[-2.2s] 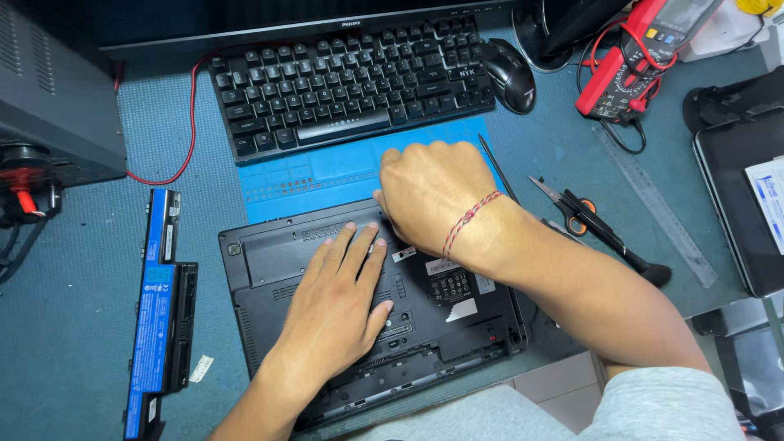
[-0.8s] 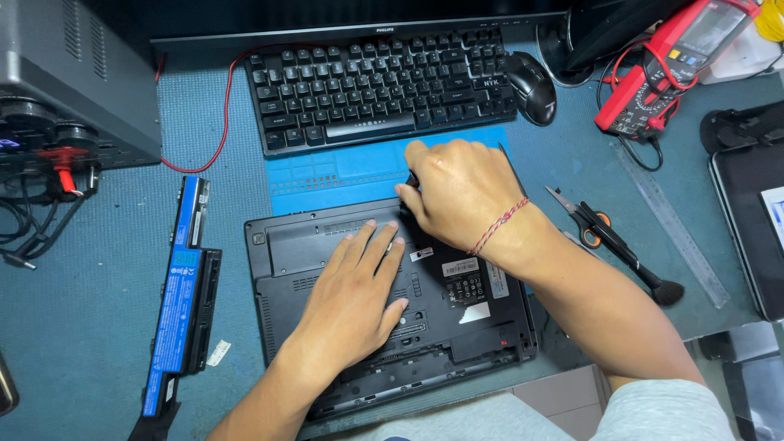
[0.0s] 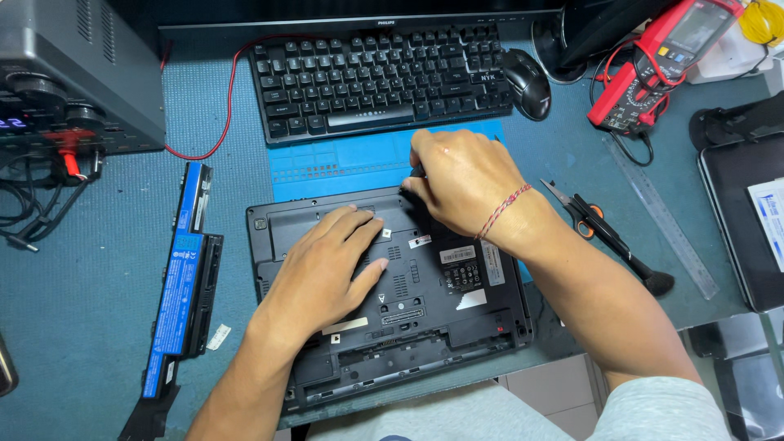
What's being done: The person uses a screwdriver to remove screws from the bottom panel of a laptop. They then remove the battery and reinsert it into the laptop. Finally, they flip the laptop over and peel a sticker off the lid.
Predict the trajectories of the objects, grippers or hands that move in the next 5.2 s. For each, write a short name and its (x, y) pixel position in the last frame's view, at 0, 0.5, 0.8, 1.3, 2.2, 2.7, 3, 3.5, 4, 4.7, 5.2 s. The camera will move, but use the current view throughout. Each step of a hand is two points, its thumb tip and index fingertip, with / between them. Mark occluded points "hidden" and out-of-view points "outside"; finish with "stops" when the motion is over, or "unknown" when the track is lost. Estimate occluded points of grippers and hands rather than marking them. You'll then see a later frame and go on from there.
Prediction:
red and black screwdriver: (416, 175) (429, 202) (437, 228) (412, 231) (453, 229) (442, 235) (441, 234) (394, 209) (320, 172) (296, 183) (298, 193)
left hand: (382, 261)/(380, 223) (371, 231)/(364, 194) (382, 237)/(387, 236) (364, 227)/(372, 230) (346, 224)/(354, 228) (363, 230)/(372, 231) (361, 233)/(370, 234) (315, 217)/(326, 219) (300, 239)/(291, 198) (306, 242)/(292, 203) (307, 241)/(293, 204)
right hand: (417, 181)/(424, 166) (433, 207)/(432, 196) (450, 227)/(453, 215) (423, 232)/(425, 229) (471, 227)/(479, 220) (459, 235)/(468, 228) (459, 236)/(467, 229) (404, 207)/(417, 192) (327, 171)/(312, 140) (304, 187)/(270, 170) (295, 189)/(295, 178)

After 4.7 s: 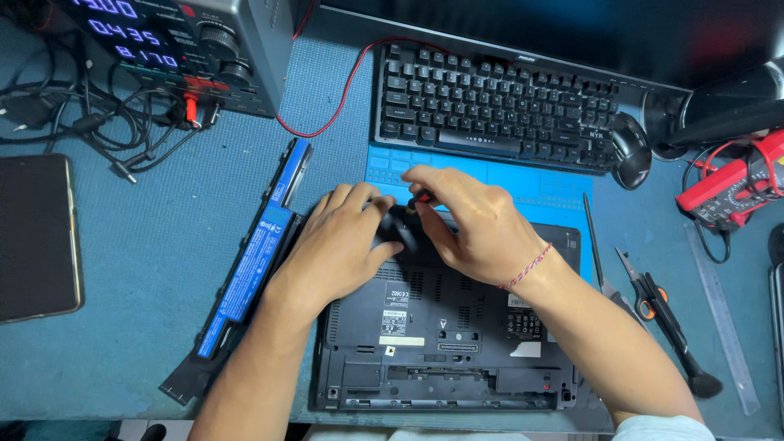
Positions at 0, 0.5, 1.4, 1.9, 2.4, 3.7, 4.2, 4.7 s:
red and black screwdriver: (423, 197) (418, 206) hidden hidden (419, 203) (417, 206) (413, 209) (408, 212)
right hand: (426, 203)/(405, 179) (415, 201)/(421, 192) (414, 196)/(443, 200) (421, 214)/(426, 206) (419, 216)/(437, 197) (416, 223)/(433, 198) (419, 207)/(439, 203) (419, 216)/(422, 206)

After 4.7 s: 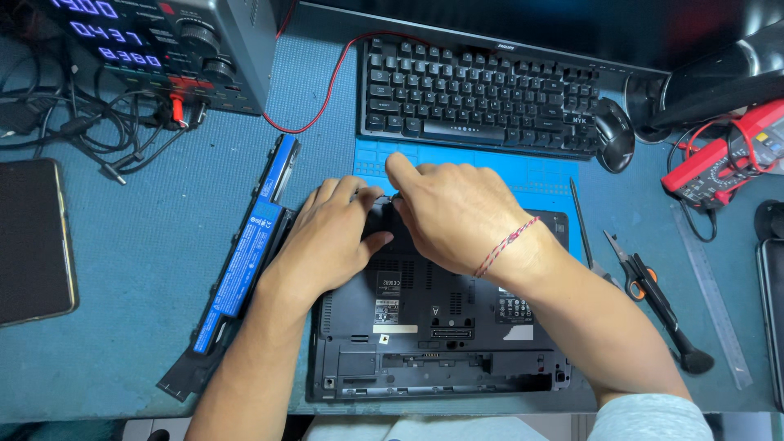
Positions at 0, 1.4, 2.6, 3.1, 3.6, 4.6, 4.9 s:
red and black screwdriver: (394, 200) hidden hidden hidden (459, 198) (573, 235) (586, 250)
left hand: (383, 242)/(376, 197) (384, 240)/(376, 196) (384, 241)/(376, 195) (384, 241)/(378, 195) (384, 239)/(383, 195) (394, 242)/(398, 208) (385, 255)/(388, 206)
right hand: (406, 203)/(408, 194) (409, 197)/(425, 185) (404, 201)/(415, 182) (406, 201)/(411, 188) (462, 203)/(469, 195) (594, 244)/(582, 223) (611, 248)/(568, 238)

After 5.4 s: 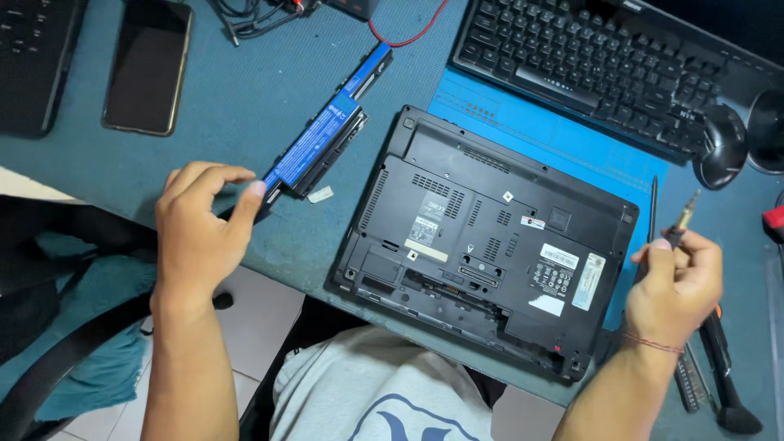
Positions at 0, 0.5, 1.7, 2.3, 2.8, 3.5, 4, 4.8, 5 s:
red and black screwdriver: (673, 235) (630, 275) (616, 300) stops
blue and black laptop battery: (321, 132) (321, 132) (338, 109) (326, 120) stops
small black plastic cover plate: (251, 212) (236, 222) (250, 216) (325, 235) (488, 295) (498, 302) (439, 281) (333, 219) (333, 219)
left hand: (255, 185)/(252, 179) (234, 239)/(225, 209) (244, 229)/(236, 210) (315, 249)/(317, 222) (496, 300)/(507, 279) (500, 303)/(516, 284) (438, 288)/(428, 284) (311, 215)/(314, 202) (312, 217)/(314, 206)
right hand: (663, 242)/(669, 235) (620, 284)/(633, 283) (309, 186)/(266, 165) (342, 203)/(332, 185) (500, 296)/(493, 279) (518, 305)/(512, 286) (453, 281)/(443, 269) (498, 188)/(524, 155) (479, 197)/(514, 151)

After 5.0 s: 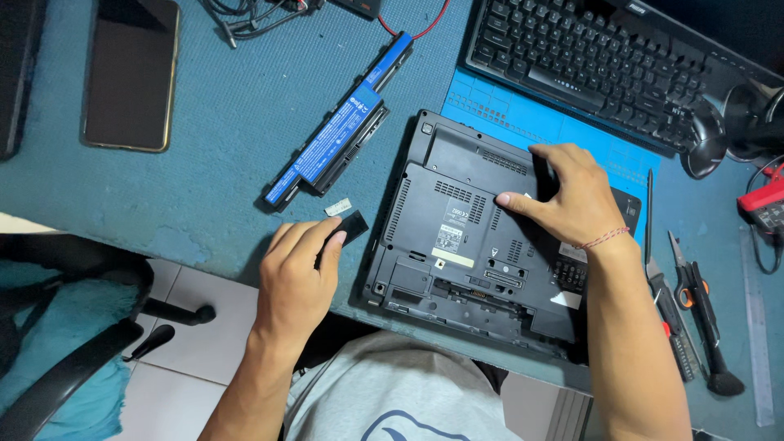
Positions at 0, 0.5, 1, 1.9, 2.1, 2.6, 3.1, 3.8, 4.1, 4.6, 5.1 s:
blue and black laptop battery: (343, 127) (343, 127) (343, 127) (340, 125) (336, 132) (334, 133) (512, 217) (559, 331) (510, 320) (486, 336) (477, 335)
small black plastic cover plate: (349, 228) (345, 227) (344, 229) (340, 233) stops
left hand: (340, 231)/(340, 219) (342, 229)/(336, 217) (339, 219)/(330, 205) (330, 223)/(325, 217) (282, 212)/(256, 184) (279, 200)/(259, 167) (387, 257)/(390, 218) (490, 328)/(505, 300) (452, 331)/(469, 312) (433, 322)/(430, 307) (430, 318)/(429, 307)
right hand: (499, 200)/(529, 152) (496, 203)/(530, 154) (499, 204)/(530, 153) (380, 169)/(365, 145) (371, 148)/(322, 124) (365, 139)/(325, 110) (524, 217)/(493, 191) (595, 319)/(574, 322) (542, 341)/(576, 309) (551, 354)/(555, 339) (561, 362)/(546, 342)

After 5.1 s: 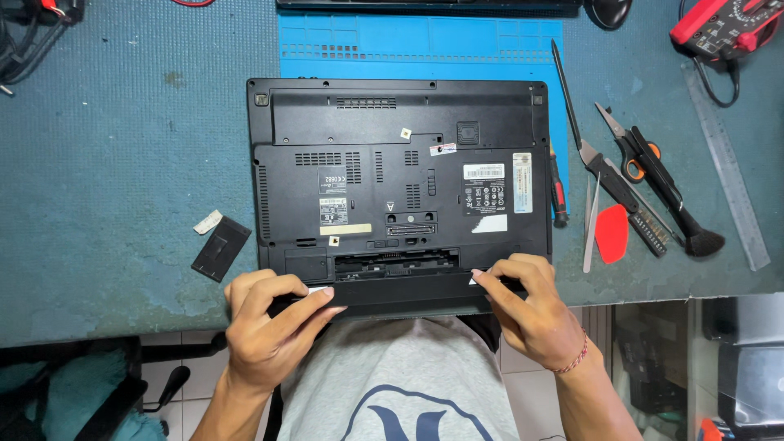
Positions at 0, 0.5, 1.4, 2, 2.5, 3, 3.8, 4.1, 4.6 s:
blue and black laptop battery: (402, 296) (399, 289) (401, 283) (392, 278) (385, 271) (403, 277) (403, 277) (403, 277) (417, 265)
left hand: (338, 302)/(328, 292) (340, 300)/(327, 287) (342, 301)/(328, 285) (343, 301)/(329, 282) (359, 303)/(348, 283) (514, 282)/(522, 244) (424, 228)/(403, 200) (277, 262)/(227, 247) (332, 270)/(255, 257)
right hand: (505, 289)/(477, 277) (492, 291)/(480, 268) (496, 291)/(483, 274) (401, 295)/(414, 263) (412, 298)/(420, 268) (538, 261)/(531, 251) (573, 220)/(577, 209) (502, 131)/(527, 83) (374, 149)/(403, 85)

